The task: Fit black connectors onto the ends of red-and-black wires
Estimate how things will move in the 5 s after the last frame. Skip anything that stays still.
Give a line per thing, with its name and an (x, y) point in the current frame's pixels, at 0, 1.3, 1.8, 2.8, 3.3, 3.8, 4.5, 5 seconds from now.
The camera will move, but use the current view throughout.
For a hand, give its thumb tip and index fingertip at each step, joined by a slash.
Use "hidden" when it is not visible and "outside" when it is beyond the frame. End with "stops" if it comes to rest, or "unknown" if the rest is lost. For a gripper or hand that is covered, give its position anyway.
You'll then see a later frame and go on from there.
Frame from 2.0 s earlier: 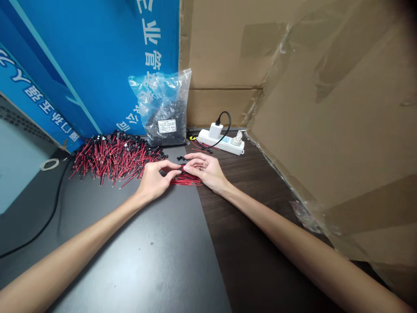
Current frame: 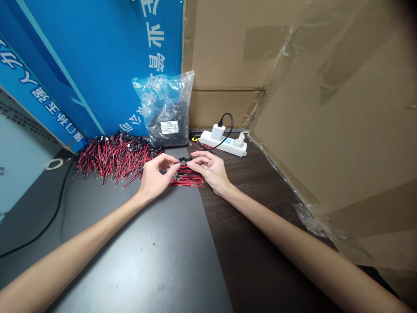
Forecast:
left hand: (180, 165)/(178, 165) (155, 148)/(159, 149) (169, 166)/(168, 169) (164, 174)/(170, 175) (164, 171)/(172, 173) (170, 173)/(172, 177) (171, 170)/(173, 173) (175, 169)/(176, 169)
right hand: (186, 164)/(189, 156) (190, 167)/(185, 163) (186, 168)/(182, 165) (186, 174)/(186, 175) (187, 174)/(186, 173) (188, 173)/(183, 171) (186, 174)/(184, 175) (187, 172)/(185, 172)

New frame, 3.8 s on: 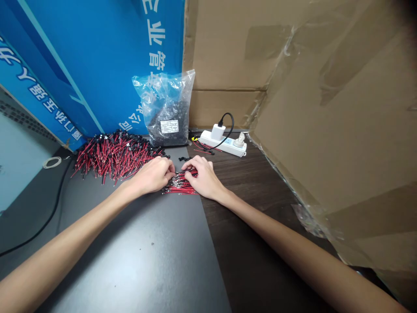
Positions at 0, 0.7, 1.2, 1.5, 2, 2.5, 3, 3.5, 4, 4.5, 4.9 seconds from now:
red-and-black wire: (179, 174) (180, 172) (181, 170) (181, 170) (180, 174) (181, 167) (181, 166) (178, 171) (178, 169) (183, 163) (184, 162)
left hand: (169, 172)/(172, 176) (171, 170)/(173, 173) (175, 169)/(175, 169) (176, 171)/(178, 170) (177, 166)/(179, 167) (180, 162)/(179, 162) (182, 181)/(185, 163) (189, 183)/(188, 168) (187, 179)/(187, 167) (185, 172)/(182, 164) (183, 163)/(178, 161)
right hand: (188, 172)/(182, 171) (186, 174)/(183, 175) (187, 172)/(185, 172) (184, 171)/(184, 174) (182, 170)/(183, 177) (184, 164)/(184, 172) (184, 165)/(183, 172) (181, 169)/(179, 176) (183, 168)/(177, 171) (187, 163)/(181, 166) (186, 163)/(181, 166)

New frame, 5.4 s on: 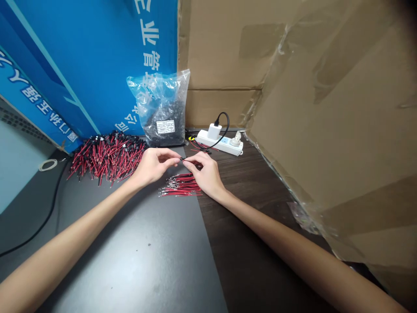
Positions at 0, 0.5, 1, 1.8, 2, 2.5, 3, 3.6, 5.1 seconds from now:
right hand: (184, 162)/(181, 164) (187, 160)/(184, 156) (185, 161)/(188, 159) (184, 162)/(186, 162) (185, 162)/(186, 161) (184, 162)/(185, 162) stops

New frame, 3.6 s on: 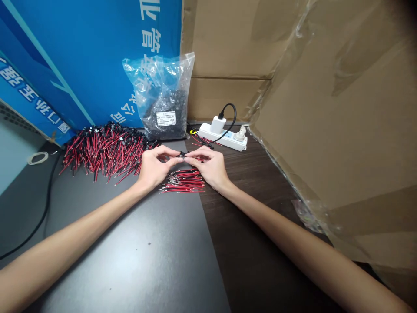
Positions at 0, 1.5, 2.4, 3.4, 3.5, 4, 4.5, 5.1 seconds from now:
small black connector: (182, 156) (181, 156) (182, 157) (182, 158) (182, 158) (182, 160) (182, 161) (173, 151)
left hand: (183, 159)/(180, 156) (182, 159)/(180, 155) (184, 160)/(180, 157) (185, 160)/(180, 157) (184, 160)/(181, 158) (183, 161)/(181, 159) (182, 162)/(181, 161) (175, 154)/(173, 150)
right hand: (182, 158)/(184, 158) (182, 158)/(183, 157) (183, 159)/(184, 159) (182, 160)/(184, 160) (182, 160)/(184, 160) (182, 162)/(183, 162) (182, 163)/(183, 163) (187, 156)/(190, 147)

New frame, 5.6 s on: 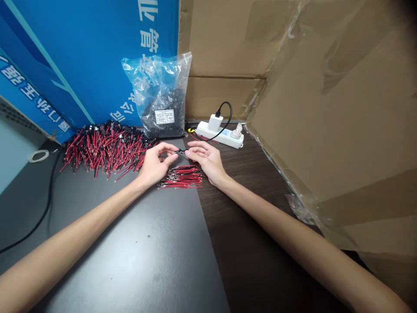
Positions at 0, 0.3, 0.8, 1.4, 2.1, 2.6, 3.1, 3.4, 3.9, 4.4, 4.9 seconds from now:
red-and-black wire: (185, 152) (185, 152) (185, 153) (185, 153) (186, 155) (187, 155) (184, 158) (184, 159) (178, 151) (156, 136) hidden
left hand: (179, 156)/(178, 152) (180, 157)/(178, 152) (181, 157)/(178, 153) (181, 157)/(179, 153) (183, 159)/(181, 155) (184, 159)/(181, 156) (181, 161)/(179, 158) (181, 162)/(179, 160) (176, 153)/(174, 150) (151, 135)/(150, 129) (152, 147)/(158, 142)
right hand: (185, 153)/(188, 145) (184, 154)/(187, 146) (184, 154)/(187, 147) (183, 154)/(186, 146) (181, 156)/(185, 148) (184, 157)/(185, 148) (182, 158)/(183, 149) (181, 160)/(183, 152) (185, 153)/(188, 146) (180, 160)/(180, 154) (177, 168)/(175, 163)

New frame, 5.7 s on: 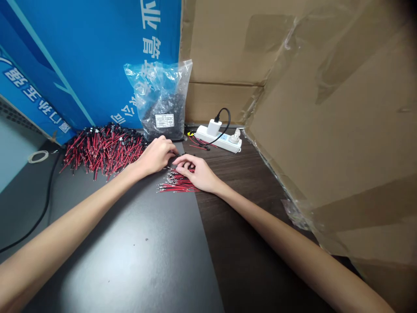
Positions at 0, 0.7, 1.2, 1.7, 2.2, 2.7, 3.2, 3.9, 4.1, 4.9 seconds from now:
red-and-black wire: (177, 166) (181, 160) (181, 159) (183, 160) stops
left hand: (172, 152)/(178, 156) (170, 153)/(171, 149) (171, 155)/(173, 151) (174, 158)/(176, 155) (178, 161)/(176, 157) stops
right hand: (176, 168)/(173, 166) (180, 158)/(174, 163) (180, 159)/(180, 162) (181, 158)/(181, 168) (182, 155)/(181, 162) (182, 157)/(181, 163) (180, 158)/(180, 165) (178, 160)/(179, 158) (176, 164)/(178, 161) (181, 160)/(182, 162)

